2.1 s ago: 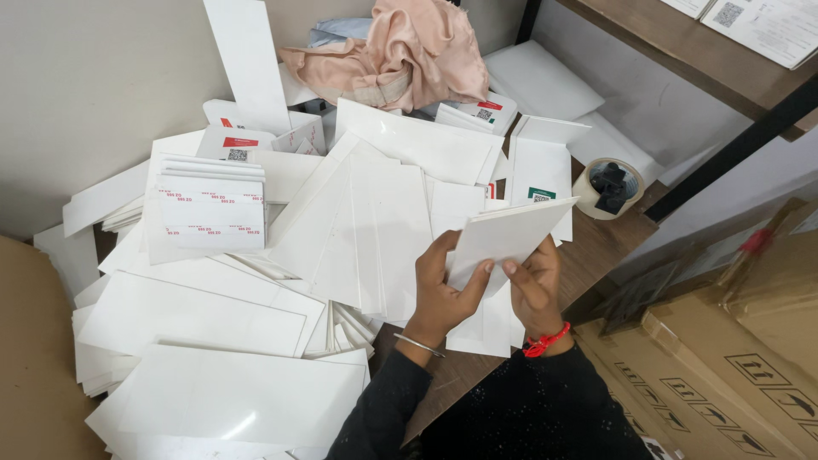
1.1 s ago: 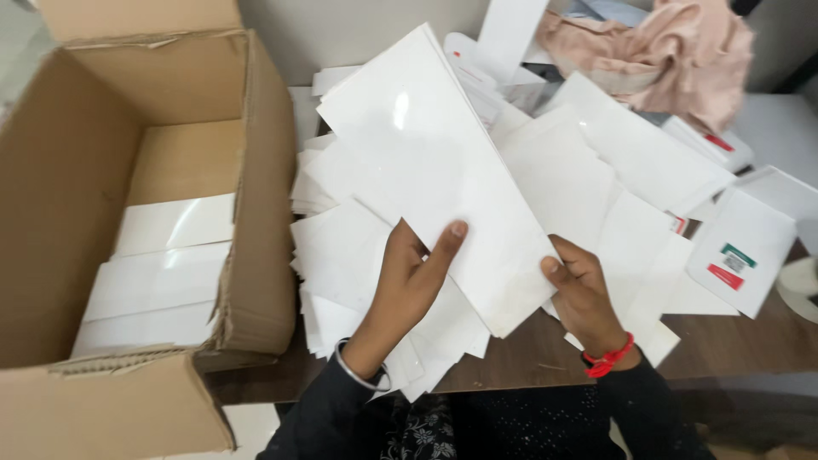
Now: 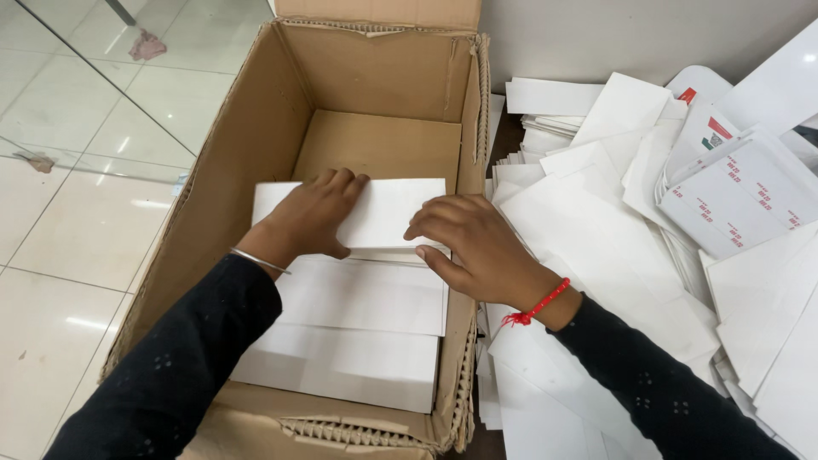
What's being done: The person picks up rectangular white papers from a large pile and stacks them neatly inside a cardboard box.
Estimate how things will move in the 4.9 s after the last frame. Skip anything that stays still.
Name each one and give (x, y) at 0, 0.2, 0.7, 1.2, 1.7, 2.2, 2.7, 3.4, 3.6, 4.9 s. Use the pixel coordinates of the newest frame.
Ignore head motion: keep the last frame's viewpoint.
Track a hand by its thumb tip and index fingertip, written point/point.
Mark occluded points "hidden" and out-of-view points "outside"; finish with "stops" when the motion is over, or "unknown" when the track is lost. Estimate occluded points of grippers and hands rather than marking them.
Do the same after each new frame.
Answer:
stack of white rectangular papers: (351, 213) (354, 226) (361, 229) (346, 224) stops
left hand: (340, 253)/(360, 178) (344, 254)/(374, 195) (346, 261)/(379, 199) (405, 246)/(416, 185) outside/(784, 418) outside outside outside outside outside
right hand: (416, 250)/(415, 244) (422, 253)/(418, 251) (423, 252)/(426, 260) (439, 276)/(430, 264) outside outside outside outside outside outside

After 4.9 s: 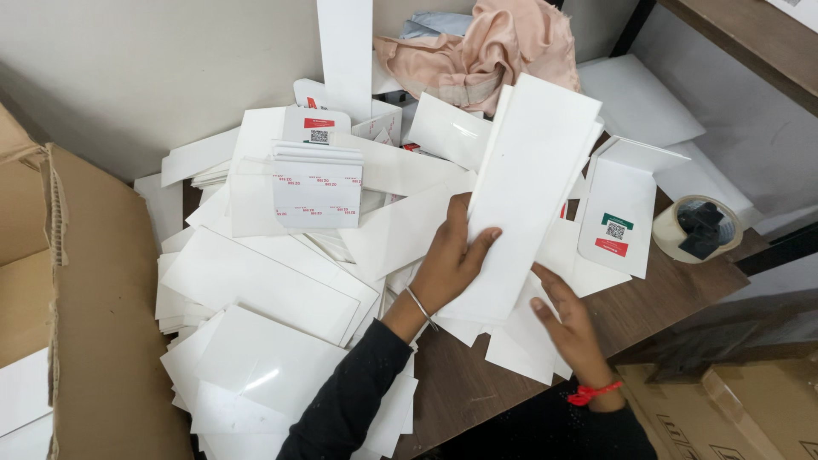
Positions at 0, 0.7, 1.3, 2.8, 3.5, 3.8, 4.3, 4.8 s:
stack of white rectangular papers: (521, 202) (572, 254) (71, 258) outside outside stops
stack of white rectangular papers: hidden hidden hidden hidden (255, 398) (255, 398) (248, 380) (256, 377)
left hand: (500, 226)/(482, 196) (509, 289)/(506, 270) outside outside/(16, 423) outside outside (259, 454)/(204, 452) outside
right hand: (526, 295)/(531, 257) (540, 279)/(544, 250) (165, 323)/(166, 287) (32, 313)/(49, 302) (139, 381)/(121, 363) (302, 446)/(278, 400) (280, 416)/(268, 346) (266, 376)/(252, 315)

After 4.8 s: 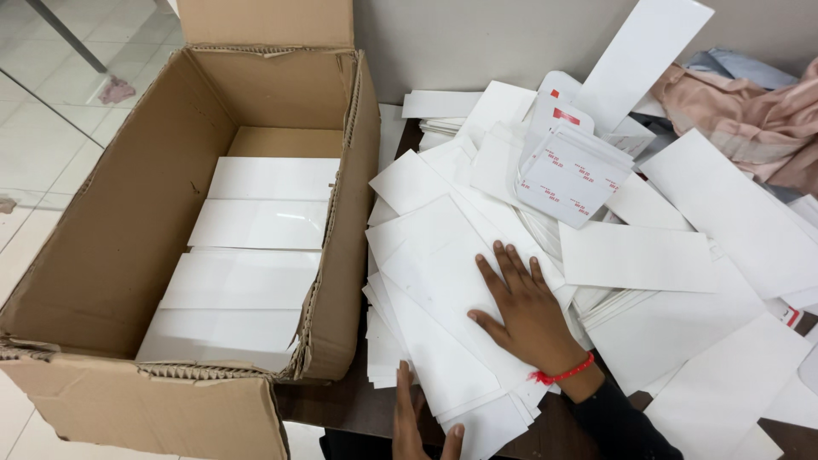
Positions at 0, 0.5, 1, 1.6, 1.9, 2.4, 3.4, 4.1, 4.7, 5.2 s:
stack of white rectangular papers: (454, 307) (453, 330) (466, 321) (460, 316) (456, 323) (448, 323) (457, 255) (483, 205) (569, 198) (545, 212)
left hand: (456, 409)/(395, 360) (475, 430)/(419, 368) (456, 394)/(427, 351) (445, 384)/(423, 347) (436, 385)/(416, 348) (433, 376)/(428, 345) (469, 334)/(434, 287) (471, 302)/(431, 258) (521, 229)/(509, 200) (518, 241)/(500, 207)
right hand: (467, 311)/(479, 255) (458, 365)/(457, 305) (485, 316)/(489, 262) (479, 329)/(480, 285) (458, 343)/(457, 296) (468, 354)/(452, 307) (464, 245)/(484, 223) (515, 229)/(545, 198) (565, 225)/(604, 176) (540, 237)/(546, 207)

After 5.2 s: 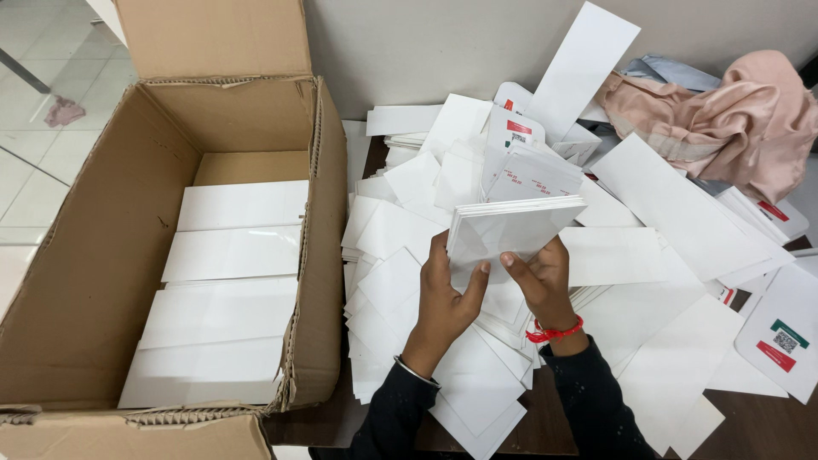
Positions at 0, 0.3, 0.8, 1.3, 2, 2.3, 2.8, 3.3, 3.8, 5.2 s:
stack of white rectangular papers: (509, 233) (506, 235) (493, 211) (297, 127) (220, 154) (243, 153) (242, 160) (239, 164) (252, 168) (252, 168)
left hand: (485, 263)/(467, 232) (481, 271)/(465, 252) (468, 283)/(442, 263) (237, 308)/(236, 267) (236, 268)/(236, 237) (236, 273)/(237, 239) (239, 280)/(246, 241) (240, 284)/(250, 246) (244, 283)/(249, 249) (659, 420)/(653, 363)
right hand: (507, 255)/(511, 227) (503, 272)/(500, 239) (494, 275)/(496, 236) (363, 176)/(350, 132) (263, 144)/(251, 138) (278, 136)/(269, 131) (281, 148)/(279, 143) (264, 144)/(262, 144) (239, 139)/(221, 133) (679, 441)/(709, 409)

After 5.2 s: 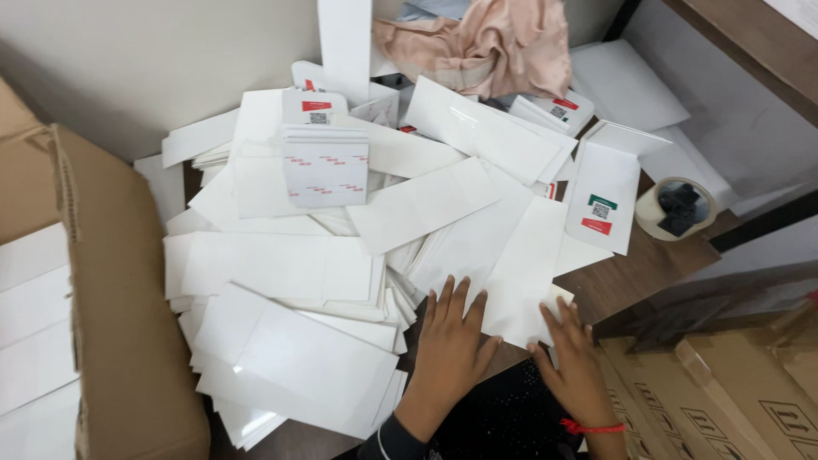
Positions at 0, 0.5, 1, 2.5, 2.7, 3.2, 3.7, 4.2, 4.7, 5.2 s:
stack of white rectangular papers: (505, 262) (516, 257) (515, 251) (534, 268) (531, 272) (516, 268) (489, 267) (505, 270) (519, 268) (529, 267)
left hand: (499, 339)/(481, 292) (491, 269)/(452, 231) (516, 293)/(478, 256) (543, 300)/(497, 256) (530, 289)/(487, 254) (508, 282)/(477, 249) (478, 282)/(459, 260) (492, 286)/(465, 268) (510, 285)/(483, 261) (524, 285)/(498, 265)
right hand: (530, 344)/(543, 305) (520, 344)/(535, 305) (523, 344)/(538, 304) (531, 322)/(551, 282) (533, 319)/(549, 279) (541, 310)/(542, 277) (541, 305)/(543, 281) (529, 316)/(534, 287) (530, 311)/(538, 284) (535, 308)/(548, 285)

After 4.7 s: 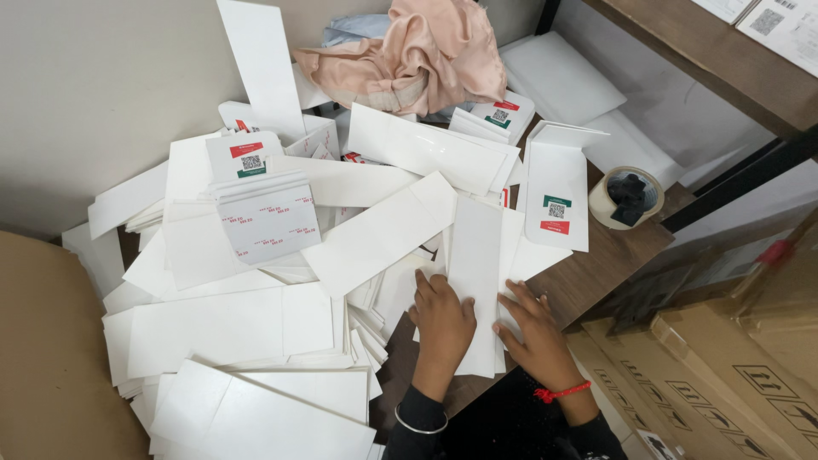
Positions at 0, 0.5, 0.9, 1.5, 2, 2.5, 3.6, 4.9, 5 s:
stack of white rectangular papers: (476, 284) (484, 282) (473, 284) (480, 286) (485, 289) (485, 289) (499, 274) (376, 307) (338, 317)
left hand: (470, 300)/(441, 280) (481, 300)/(455, 283) (469, 303)/(441, 279) (471, 296)/(457, 285) (476, 299)/(457, 285) (484, 305)/(461, 290) (486, 272)/(484, 258) (422, 330)/(338, 275) (383, 343)/(330, 288)
right hand: (494, 324)/(498, 294) (498, 320)/(509, 294) (481, 328)/(502, 293) (489, 320)/(506, 289) (493, 318)/(509, 277) (504, 314)/(506, 281) (520, 315)/(532, 271) (435, 373)/(429, 326) (417, 408)/(402, 340)

